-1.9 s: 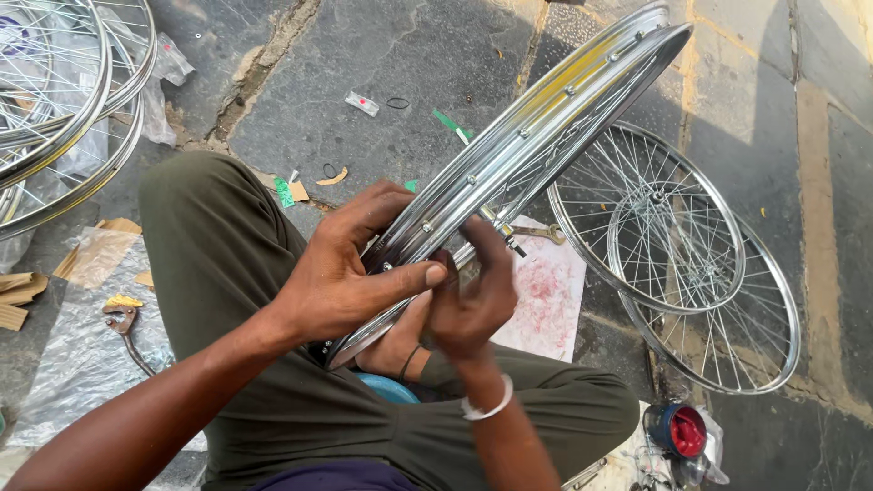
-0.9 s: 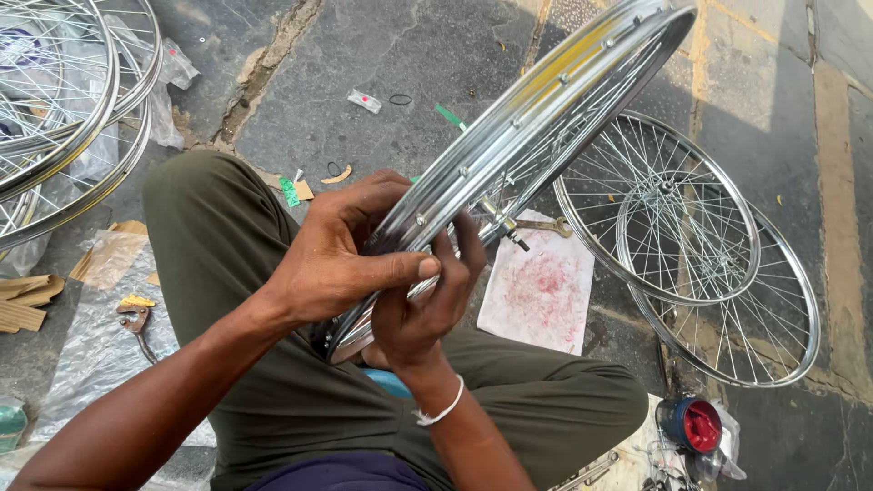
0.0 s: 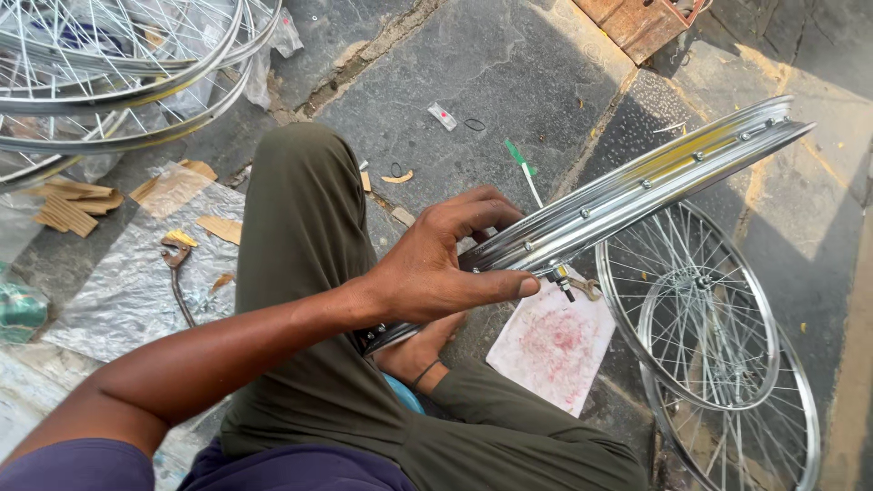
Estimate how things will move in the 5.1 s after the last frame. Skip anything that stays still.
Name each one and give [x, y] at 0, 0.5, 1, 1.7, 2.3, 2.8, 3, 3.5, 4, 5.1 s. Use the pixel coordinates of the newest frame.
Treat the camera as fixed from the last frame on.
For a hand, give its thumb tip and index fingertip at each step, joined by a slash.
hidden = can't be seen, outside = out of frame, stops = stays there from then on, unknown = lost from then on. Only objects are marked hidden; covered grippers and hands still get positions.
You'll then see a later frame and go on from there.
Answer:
chrome spoked bicycle wheel: [570, 232] [545, 216] [580, 230] [598, 231] [590, 243] [592, 222] [595, 216] [611, 244] [601, 223] [604, 239]
left hand: [528, 288]/[527, 239] [526, 255]/[530, 193] [460, 307]/[472, 235] [472, 296]/[471, 233] [482, 321]/[495, 254] [486, 296]/[479, 231] [485, 300]/[478, 247] [485, 321]/[486, 273] [498, 314]/[507, 248] [493, 291]/[487, 231]
right hand: [632, 322]/[631, 292] [704, 344]/[693, 313] [488, 285]/[524, 263] [467, 271]/[481, 235] [471, 291]/[494, 272] [463, 261]/[493, 243] [473, 286]/[506, 253] [506, 319]/[483, 275] [475, 296]/[507, 274] [484, 241]/[515, 240]

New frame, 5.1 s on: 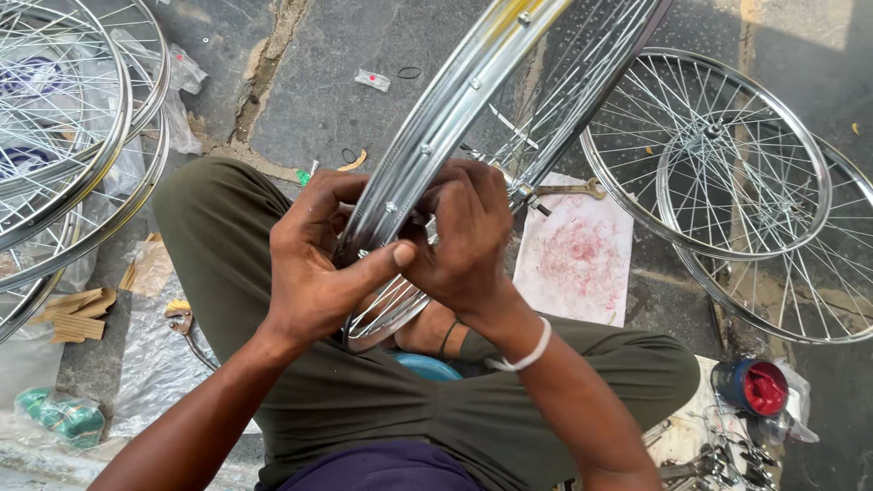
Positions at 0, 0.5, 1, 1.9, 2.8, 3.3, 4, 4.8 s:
chrome spoked bicycle wheel: [502, 150] [486, 123] [483, 147] [477, 131] [500, 146] [494, 155] [500, 160] [496, 141]
small round metal spoke key: hidden hidden [432, 229] hidden [436, 214] [472, 189] hidden hidden
left hand: [402, 251]/[378, 191] [417, 259]/[382, 196] [414, 253]/[388, 210] [413, 242]/[370, 187] [415, 245]/[396, 190] [450, 201]/[425, 136] [409, 251]/[397, 191] [416, 239]/[389, 199]
right hand: [386, 201]/[422, 187] [431, 251]/[411, 216] [422, 234]/[400, 189] [406, 249]/[384, 215] [409, 201]/[440, 190] [464, 214]/[485, 194] [397, 224]/[418, 182] [428, 212]/[436, 179]

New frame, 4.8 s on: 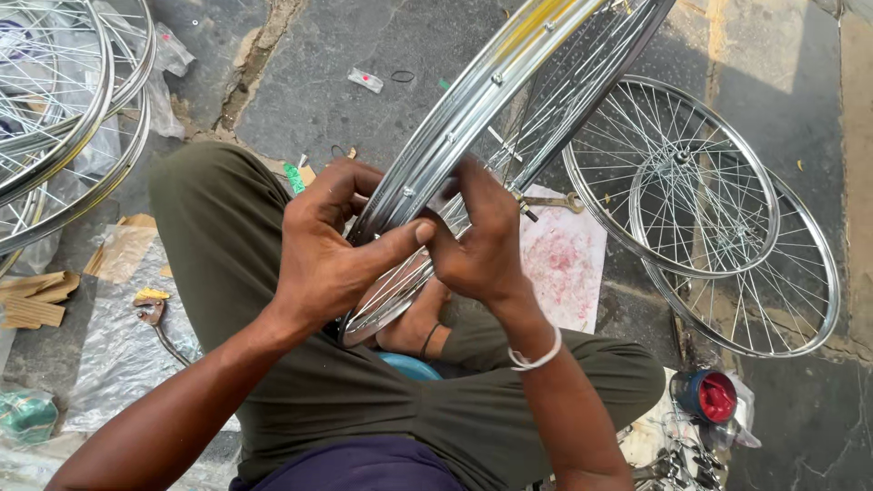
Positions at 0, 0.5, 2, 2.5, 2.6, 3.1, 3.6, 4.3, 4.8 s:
chrome spoked bicycle wheel: [502, 153] [494, 150] [507, 175] [515, 164] [519, 168] [523, 162] [515, 167] [510, 167] [504, 159]
left hand: [424, 238]/[399, 201] [418, 235]/[408, 195] [429, 247]/[404, 190] [426, 254]/[412, 219] [430, 243]/[409, 197] [424, 245]/[406, 184] [427, 266]/[425, 213] [427, 255]/[412, 211] [431, 254]/[423, 206]
right hand: [430, 218]/[439, 187] [427, 225]/[428, 196] [405, 225]/[437, 226] [423, 235]/[433, 200] [422, 219]/[434, 182] [441, 221]/[454, 182] [422, 245]/[448, 213] [419, 241]/[414, 206] [431, 248]/[460, 194]

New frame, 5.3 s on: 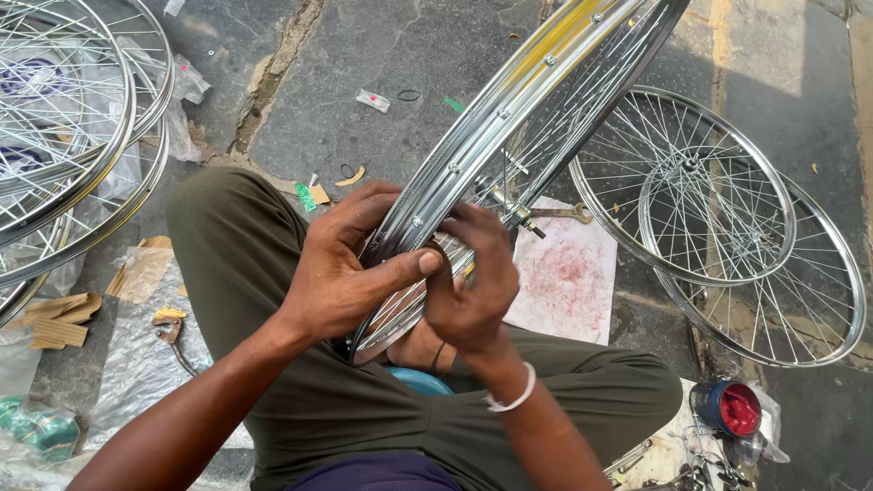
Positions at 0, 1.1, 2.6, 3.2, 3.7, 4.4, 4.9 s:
chrome spoked bicycle wheel: [511, 170] [497, 159] [499, 167] [495, 172] [501, 157] [509, 163] [508, 165]
left hand: [431, 264]/[423, 222] [401, 270]/[367, 217] [407, 290]/[404, 233] [400, 276]/[387, 234] [419, 283]/[401, 227] [428, 286]/[402, 243] [426, 283]/[419, 221]
right hand: [421, 238]/[444, 212] [412, 270]/[399, 206] [385, 284]/[403, 251] [386, 270]/[421, 238] [415, 247]/[436, 219] [413, 258]/[420, 236] [396, 282]/[420, 252]

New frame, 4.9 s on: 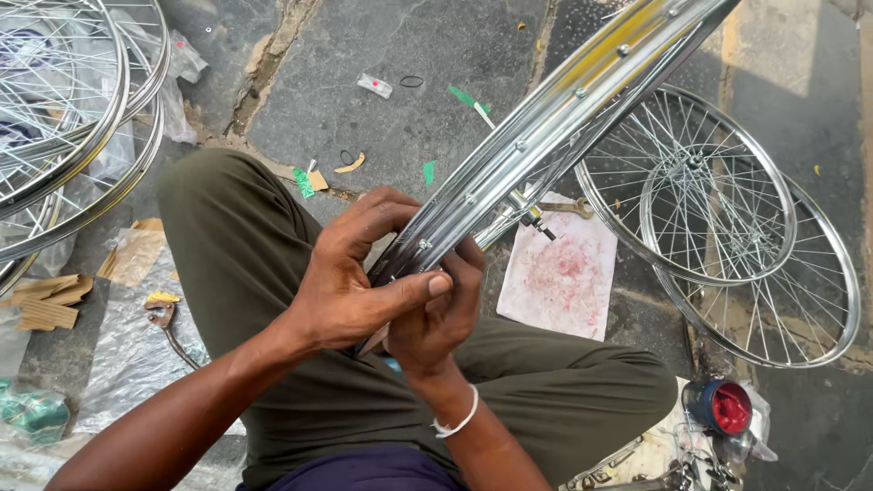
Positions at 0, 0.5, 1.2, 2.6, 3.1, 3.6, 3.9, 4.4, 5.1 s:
chrome spoked bicycle wheel: [532, 161] [523, 165] [516, 176] [514, 167] [534, 180] [549, 169] [538, 171] [522, 167] [521, 169]
small round metal spoke key: hidden hidden hidden hidden [494, 191] [470, 180] hidden hidden hidden
left hand: [441, 279]/[436, 215] [426, 268]/[402, 214] [431, 278]/[436, 227] [442, 254]/[425, 202] [482, 220]/[466, 137] [463, 212]/[443, 154] [472, 219]/[467, 171] [466, 215]/[454, 168] [476, 227]/[468, 167]
right hand: [409, 277]/[433, 246] [436, 262]/[446, 208] [425, 275]/[439, 251] [419, 235]/[460, 215] [484, 214]/[514, 191] [446, 174]/[466, 149] [460, 198]/[478, 175] [446, 208]/[483, 176] [460, 228]/[483, 206]

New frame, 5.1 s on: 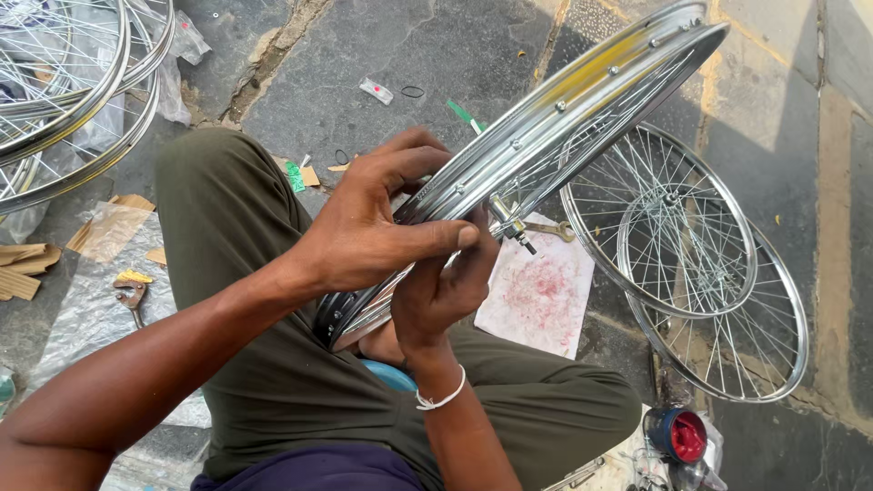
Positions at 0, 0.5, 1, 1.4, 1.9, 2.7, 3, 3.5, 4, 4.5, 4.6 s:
chrome spoked bicycle wheel: [516, 184] [528, 175] [527, 189] [513, 191] [509, 188] [508, 192] [526, 171] [532, 191] [527, 162] [516, 179] [525, 174]
small round metal spoke key: hidden [490, 219] hidden hidden hidden hidden hidden hidden [483, 236] hidden hidden
left hand: [468, 236]/[463, 177] [471, 229]/[452, 178] [461, 245]/[451, 199] [513, 199]/[506, 124] [443, 247]/[431, 189] [452, 257]/[438, 229] [447, 258]/[434, 228] [455, 267]/[461, 219] [461, 254]/[448, 189] [467, 257]/[460, 210] [465, 255]/[455, 208]
right hand: [449, 237]/[473, 217] [471, 199]/[494, 179] [453, 214]/[489, 178] [494, 221]/[507, 206] [440, 242]/[439, 193] [473, 212]/[482, 195] [461, 248]/[460, 221] [428, 262]/[452, 246] [450, 224]/[482, 204] [477, 243]/[486, 214] [474, 240]/[489, 215]

